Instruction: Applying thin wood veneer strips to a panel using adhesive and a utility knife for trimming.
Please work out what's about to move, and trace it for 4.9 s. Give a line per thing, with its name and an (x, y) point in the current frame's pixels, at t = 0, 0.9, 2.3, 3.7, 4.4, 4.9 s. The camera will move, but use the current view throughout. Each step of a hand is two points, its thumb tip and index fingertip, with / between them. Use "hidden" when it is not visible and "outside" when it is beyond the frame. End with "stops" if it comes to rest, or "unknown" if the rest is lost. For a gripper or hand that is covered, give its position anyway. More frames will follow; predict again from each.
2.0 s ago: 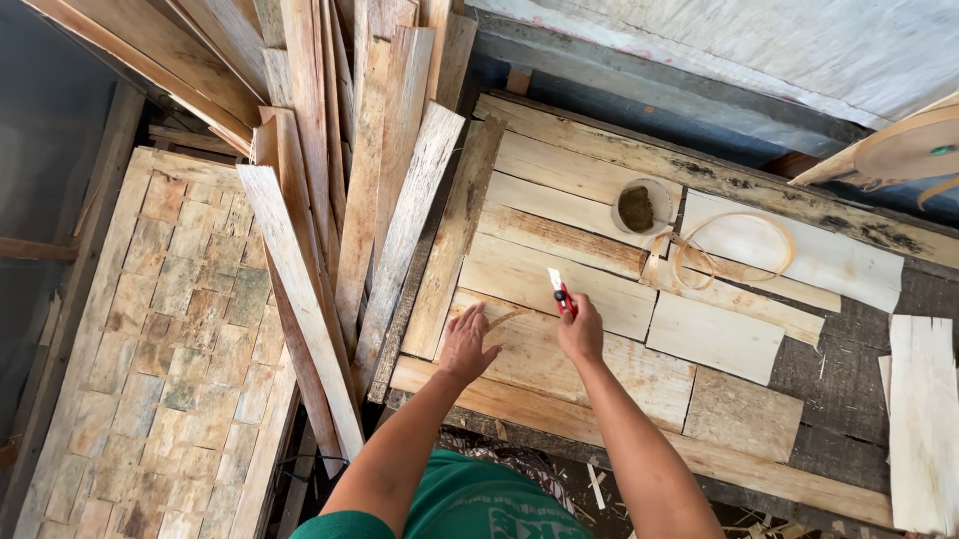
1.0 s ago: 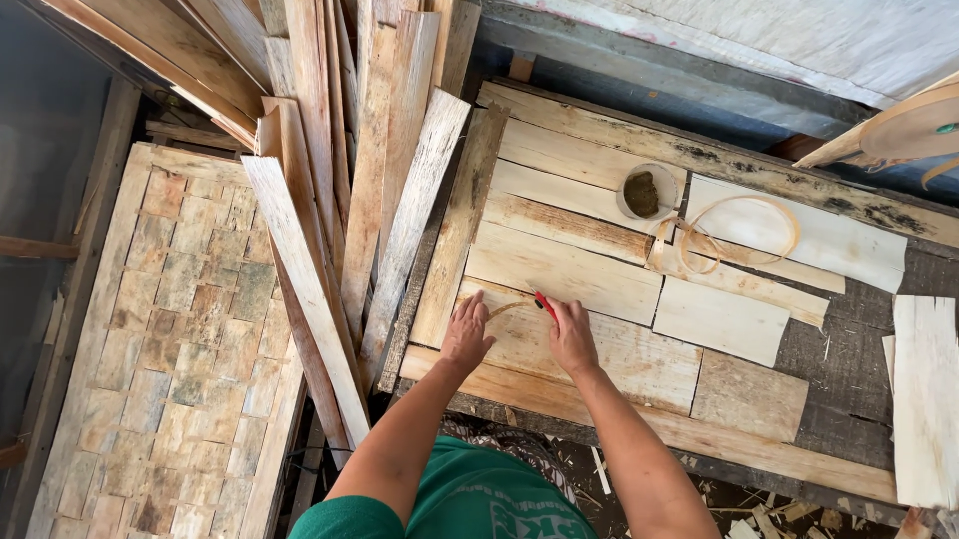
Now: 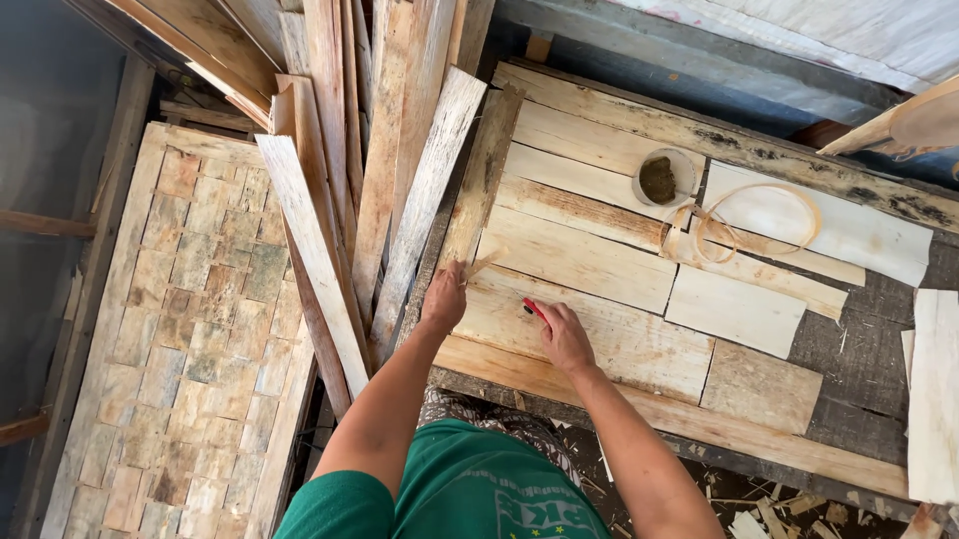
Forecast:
red utility knife: (535, 310) (530, 309) (554, 307) (572, 332) stops
short tan veneer tape strip: (479, 266) (476, 267) (499, 246) (654, 209) (666, 194) (669, 196)
left hand: (461, 282)/(461, 267) (464, 296)/(461, 270) (483, 264)/(489, 270) (640, 213)/(633, 218) (648, 192)/(640, 202) (652, 197)/(635, 201)
right hand: (546, 326)/(537, 300) (543, 325)/(535, 301) (566, 313)/(573, 299) (664, 206)/(663, 211) (663, 195)/(698, 182) (651, 196)/(678, 198)

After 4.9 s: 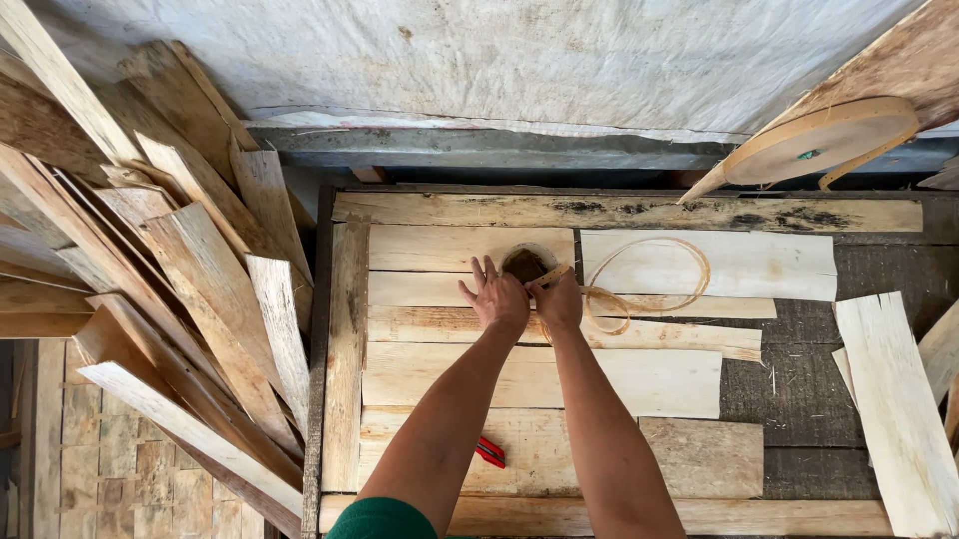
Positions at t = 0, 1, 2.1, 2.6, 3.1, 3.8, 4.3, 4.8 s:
short tan veneer tape strip: (542, 280) (523, 295) (506, 323) (503, 328) (467, 364) (369, 407) (370, 406) (361, 407)
left hand: (523, 288)/(511, 294) (521, 316)/(515, 317) (484, 354)/(481, 361) (480, 359)/(476, 362) (452, 397)/(455, 404) (369, 443)/(372, 448) (374, 438)/(376, 446) (348, 444)/(344, 441)
right hand: (524, 284)/(555, 276) (523, 282)/(559, 273) (542, 284)/(554, 274) (523, 297)/(527, 296) (480, 322)/(486, 321) (367, 372)/(372, 370) stops

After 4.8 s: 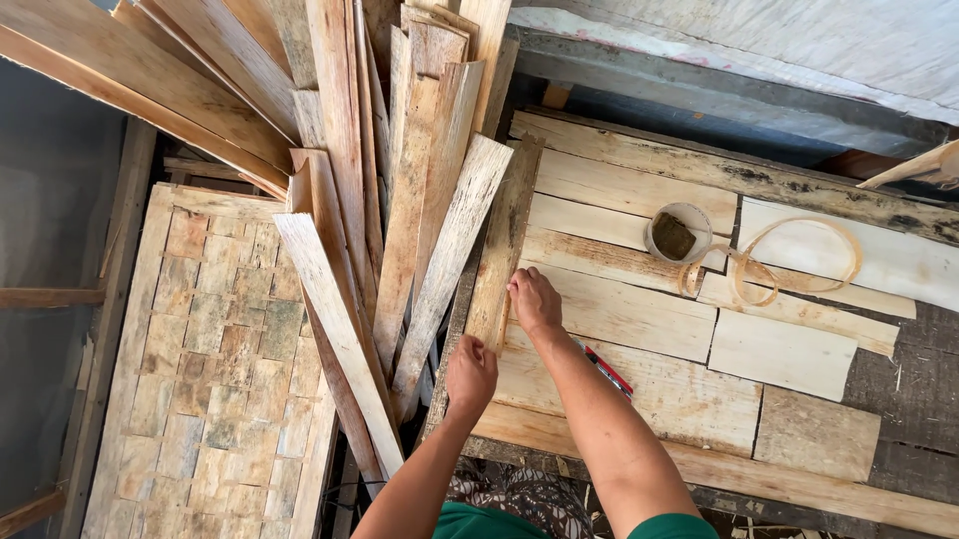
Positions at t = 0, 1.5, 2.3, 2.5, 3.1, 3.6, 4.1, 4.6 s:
left hand: (486, 350)/(479, 348) (488, 324)/(498, 306) (490, 321)/(497, 305) (489, 321)/(497, 305) (490, 320)/(498, 304) (492, 321)/(498, 303) (489, 320)/(497, 302) (497, 330)/(496, 293)
right hand: (508, 284)/(516, 284) (517, 289)/(528, 287) (508, 284)/(525, 288) (507, 299)/(529, 289) (503, 320)/(523, 290) (497, 339)/(520, 294) (496, 369)/(517, 313) (512, 304)/(532, 289)

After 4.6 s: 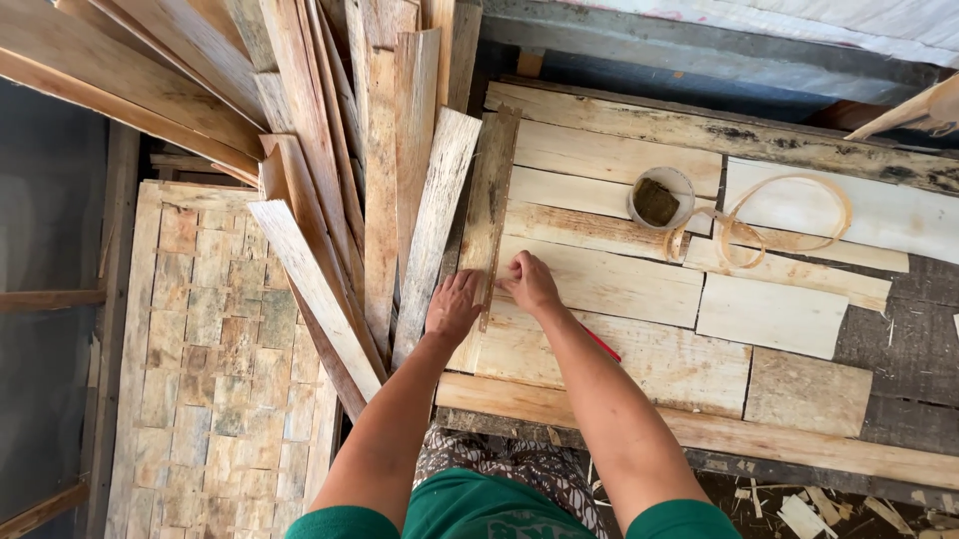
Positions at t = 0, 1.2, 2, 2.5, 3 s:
left hand: (482, 309)/(479, 272) (481, 319)/(476, 256) (480, 315)/(477, 253) (479, 322)/(477, 261) (475, 348)/(474, 299)
right hand: (495, 283)/(515, 266) (484, 265)/(519, 270) (481, 291)/(510, 277) (477, 317)/(501, 272) (491, 344)/(501, 314)

